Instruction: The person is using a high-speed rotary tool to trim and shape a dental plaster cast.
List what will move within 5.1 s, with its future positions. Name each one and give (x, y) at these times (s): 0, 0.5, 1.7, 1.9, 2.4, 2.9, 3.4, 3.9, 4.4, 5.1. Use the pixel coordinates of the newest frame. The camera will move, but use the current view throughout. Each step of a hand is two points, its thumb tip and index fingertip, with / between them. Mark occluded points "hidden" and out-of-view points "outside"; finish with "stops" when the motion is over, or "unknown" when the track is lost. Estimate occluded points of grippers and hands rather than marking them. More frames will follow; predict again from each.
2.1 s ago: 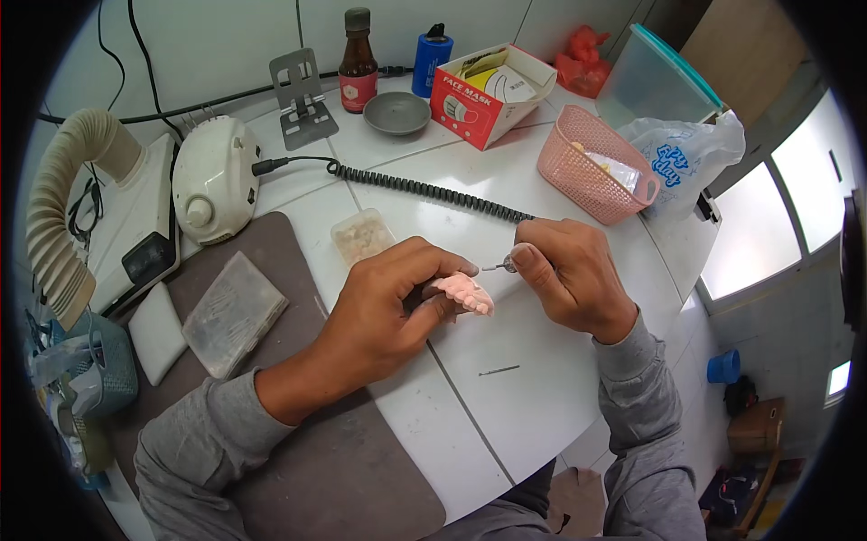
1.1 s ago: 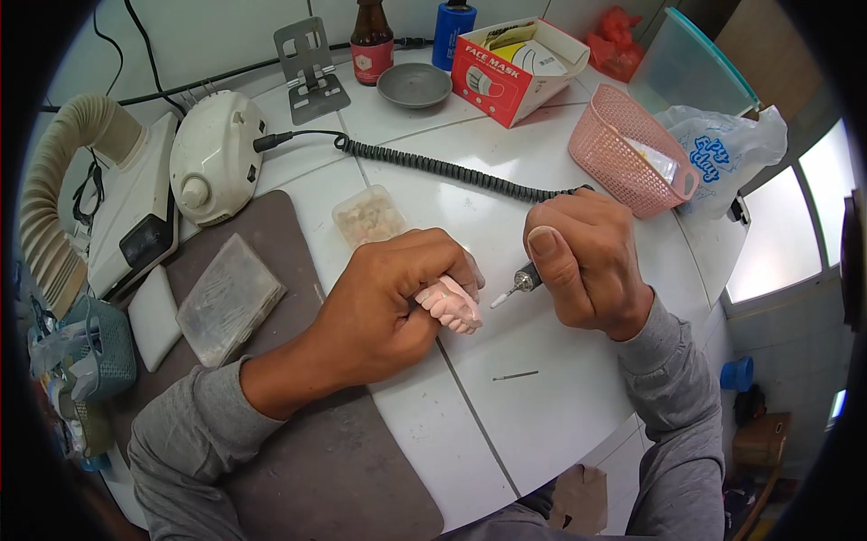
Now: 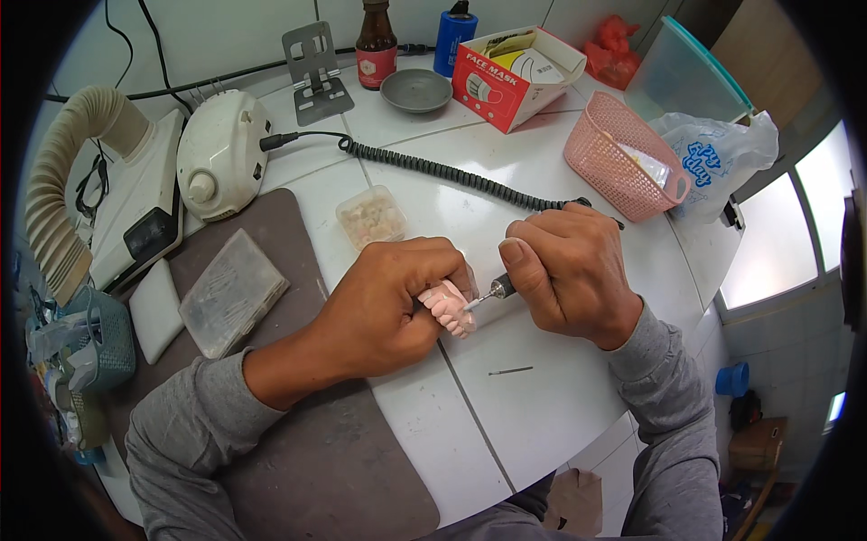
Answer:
pink dental plaster cast: (447, 307) (449, 308) (451, 313) (450, 312) (450, 313) (452, 317) (454, 323) stops
left hand: (449, 311)/(457, 301) (440, 307)/(455, 301) (436, 313)/(453, 305) (436, 313)/(454, 303) (437, 314)/(454, 305) (442, 316)/(451, 310) (445, 319)/(453, 315) (436, 319)/(451, 316) (431, 323)/(447, 319) (435, 329)/(454, 315)

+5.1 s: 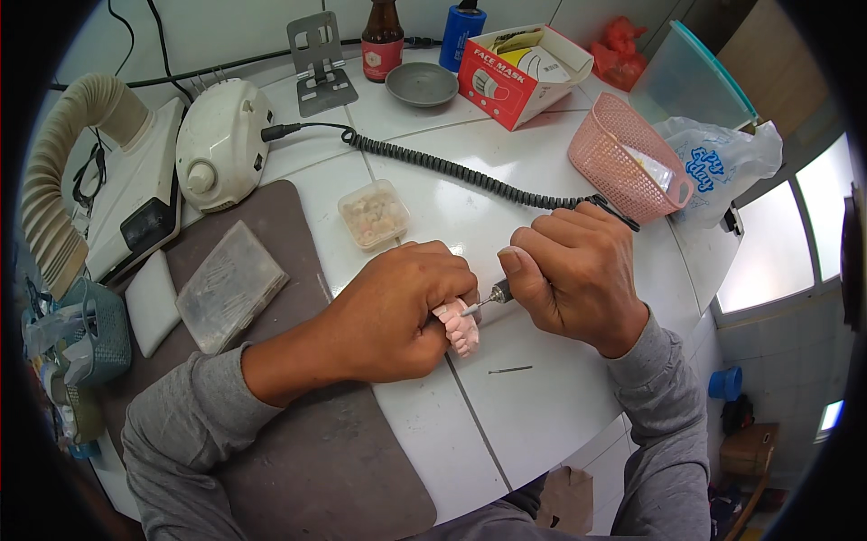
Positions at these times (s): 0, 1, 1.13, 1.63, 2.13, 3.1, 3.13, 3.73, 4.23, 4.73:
pink dental plaster cast: (458, 326) (456, 322) (455, 321) (454, 315) (454, 317) (453, 319) (453, 319) (452, 318) (451, 302) (469, 271)
rotary tool handpiece with coiled cord: (503, 291) (510, 292) (510, 295) (509, 299) (510, 298) (508, 296) (507, 297) (508, 303) (538, 256) (531, 255)
left hand: (436, 326)/(455, 313) (437, 321)/(452, 313) (441, 318)/(454, 312) (436, 317)/(455, 310) (435, 317)/(456, 312) (439, 316)/(453, 312) (439, 316)/(452, 312) (437, 318)/(452, 311) (445, 294)/(475, 266) (469, 312)/(483, 254)
right hand: (501, 253)/(531, 262) (513, 253)/(532, 265) (514, 254)/(532, 264) (511, 258)/(532, 269) (512, 258)/(530, 268) (510, 254)/(530, 271) (509, 254)/(530, 271) (509, 259)/(531, 274) (543, 218)/(557, 249) (536, 219)/(543, 245)

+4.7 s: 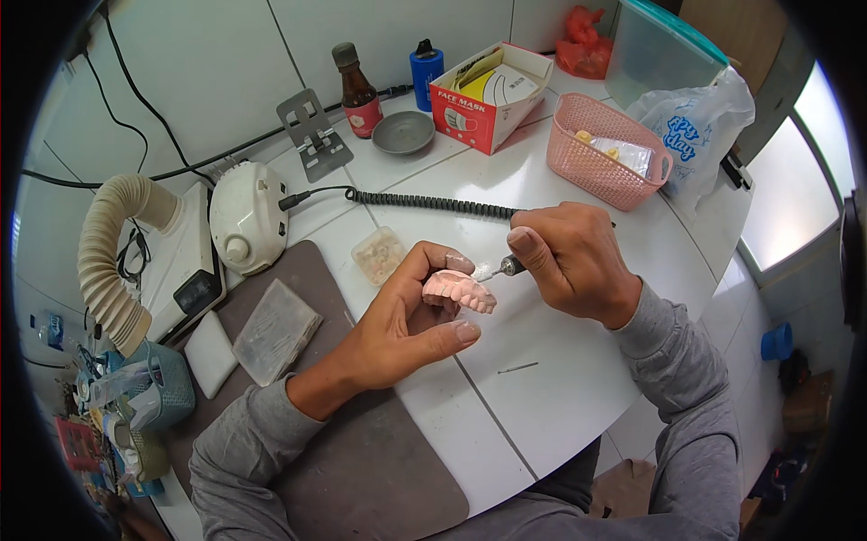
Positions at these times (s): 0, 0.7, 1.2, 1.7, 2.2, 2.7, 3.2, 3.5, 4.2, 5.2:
pink dental plaster cast: (459, 289) (446, 277) (452, 276) (462, 295) (462, 291) (462, 289) (465, 293) (465, 294) (468, 302) (471, 312)
left hand: (465, 323)/(470, 273) (461, 293)/(446, 257) (450, 273)/(454, 252) (463, 287)/(473, 258) (452, 286)/(442, 265) (450, 284)/(436, 264) (451, 286)/(442, 266) (451, 287)/(444, 267) (455, 289)/(444, 272) (457, 302)/(445, 278)

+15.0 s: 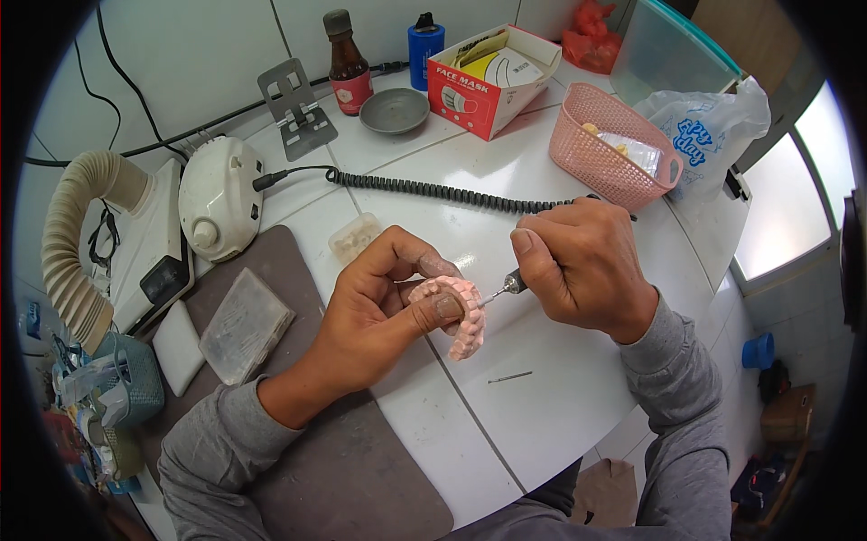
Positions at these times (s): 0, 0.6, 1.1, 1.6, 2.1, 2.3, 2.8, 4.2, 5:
pink dental plaster cast: (465, 307) (464, 303) (463, 300) (463, 299) (464, 306) (465, 307) (467, 311) (468, 325) (471, 331)
left hand: (451, 303)/(441, 271) (450, 302)/(440, 270) (445, 296)/(437, 267) (448, 297)/(438, 267) (451, 303)/(440, 271) (451, 304)/(441, 272) (455, 305)/(446, 274) (459, 312)/(451, 285) (463, 317)/(449, 294)

